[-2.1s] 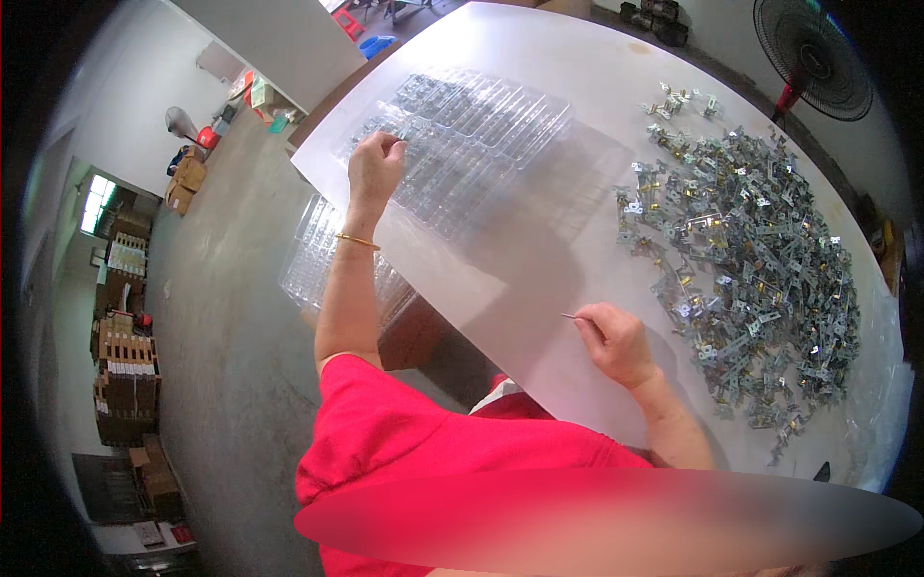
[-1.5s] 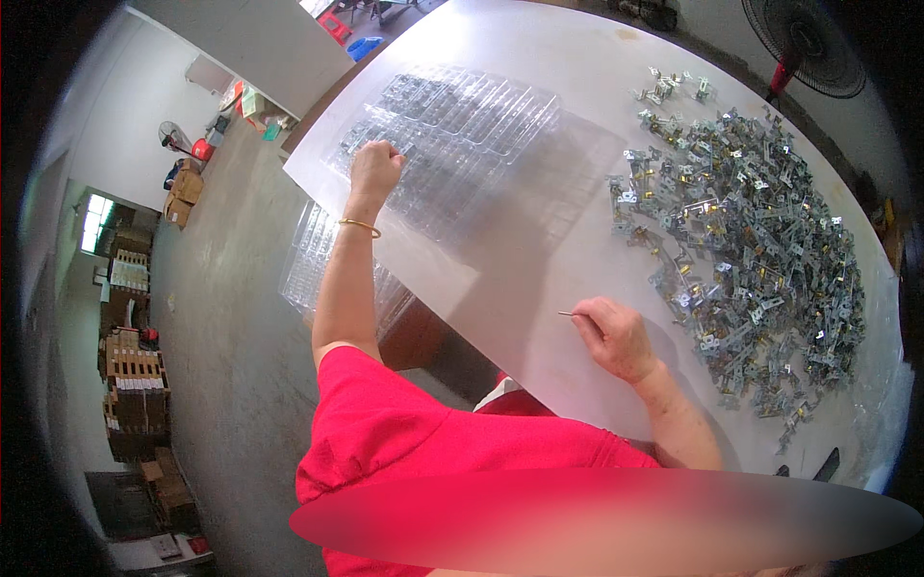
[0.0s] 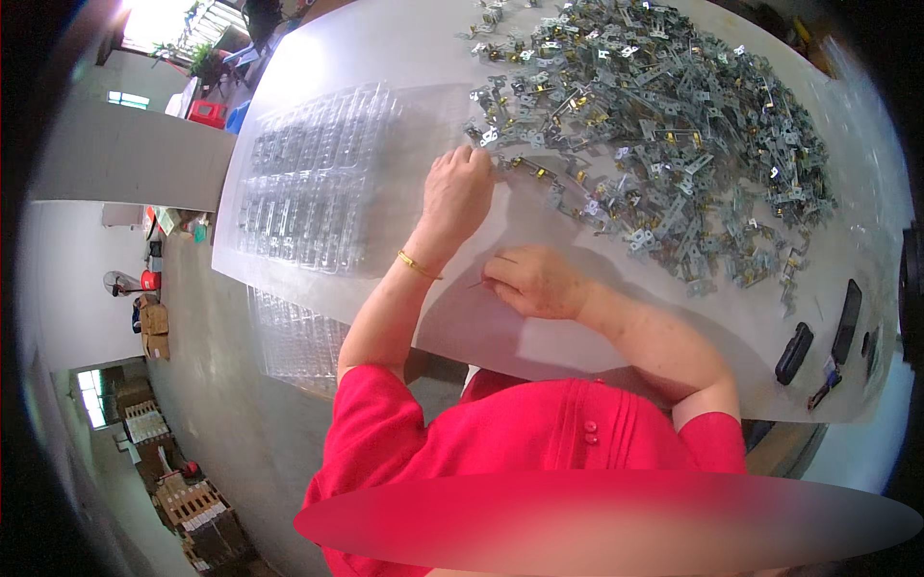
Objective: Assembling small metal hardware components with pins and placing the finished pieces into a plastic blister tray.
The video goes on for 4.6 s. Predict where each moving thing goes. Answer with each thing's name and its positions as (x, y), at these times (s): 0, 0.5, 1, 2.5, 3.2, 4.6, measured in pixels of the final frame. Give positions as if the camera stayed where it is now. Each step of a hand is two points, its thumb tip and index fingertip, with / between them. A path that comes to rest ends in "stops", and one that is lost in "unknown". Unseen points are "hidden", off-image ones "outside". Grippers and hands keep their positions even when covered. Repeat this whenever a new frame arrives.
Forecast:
thin metal pin: (476, 283) (473, 285) (477, 271) (582, 135) (588, 106) (597, 101)
small metal hinge: (495, 160) (439, 176) (439, 178) (477, 169) (565, 105) (584, 141)
left hand: (491, 174)/(481, 167) (406, 195)/(411, 202) (439, 185)/(417, 167) (475, 144)/(483, 141) (555, 100)/(565, 108) (589, 146)/(587, 132)
right hand: (492, 288)/(493, 279) (489, 287)/(493, 279) (495, 280)/(491, 271) (596, 163)/(586, 147) (602, 119)/(608, 115) (608, 108)/(615, 96)

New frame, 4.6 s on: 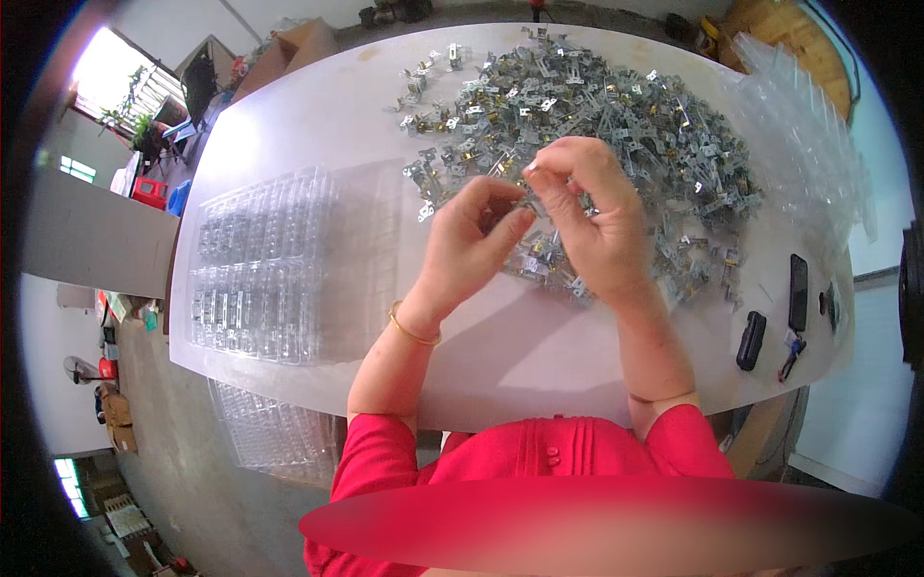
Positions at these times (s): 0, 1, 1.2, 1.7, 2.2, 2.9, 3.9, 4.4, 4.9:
thin metal pin: (527, 172) hidden hidden hidden (514, 195) (526, 162) (518, 181) (518, 171) (515, 173)
small metal hinge: (517, 206) (518, 191) (521, 198) (519, 221) (486, 216) (485, 171) (501, 187) (509, 203) (484, 196)
left hand: (522, 210)/(518, 196) (511, 198)/(508, 184) (518, 205)/(506, 186) (529, 230)/(512, 217) (482, 182)/(496, 200) (467, 172)/(491, 151) (507, 194)/(508, 197) (525, 209)/(516, 211) (478, 178)/(498, 191)
right hand: (537, 176)/(543, 163) (542, 183)/(528, 174) (545, 183)/(524, 188) (532, 184)/(531, 182) (529, 203)/(531, 192) (532, 170)/(524, 167) (532, 186)/(534, 177) (537, 175)/(535, 160) (531, 184)/(530, 175)

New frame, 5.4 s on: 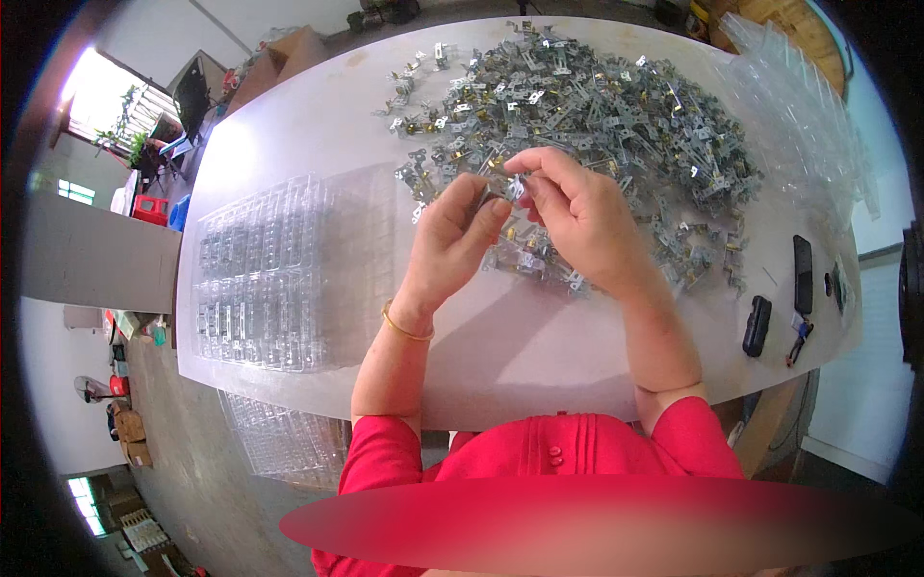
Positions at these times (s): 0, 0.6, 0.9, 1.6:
left hand: (503, 199)/(505, 201) (518, 210)/(498, 215) (514, 211)/(504, 195) (498, 203)/(482, 152)
right hand: (531, 180)/(520, 174) (531, 165)/(529, 154) (527, 169)/(523, 164) (524, 187)/(523, 176)

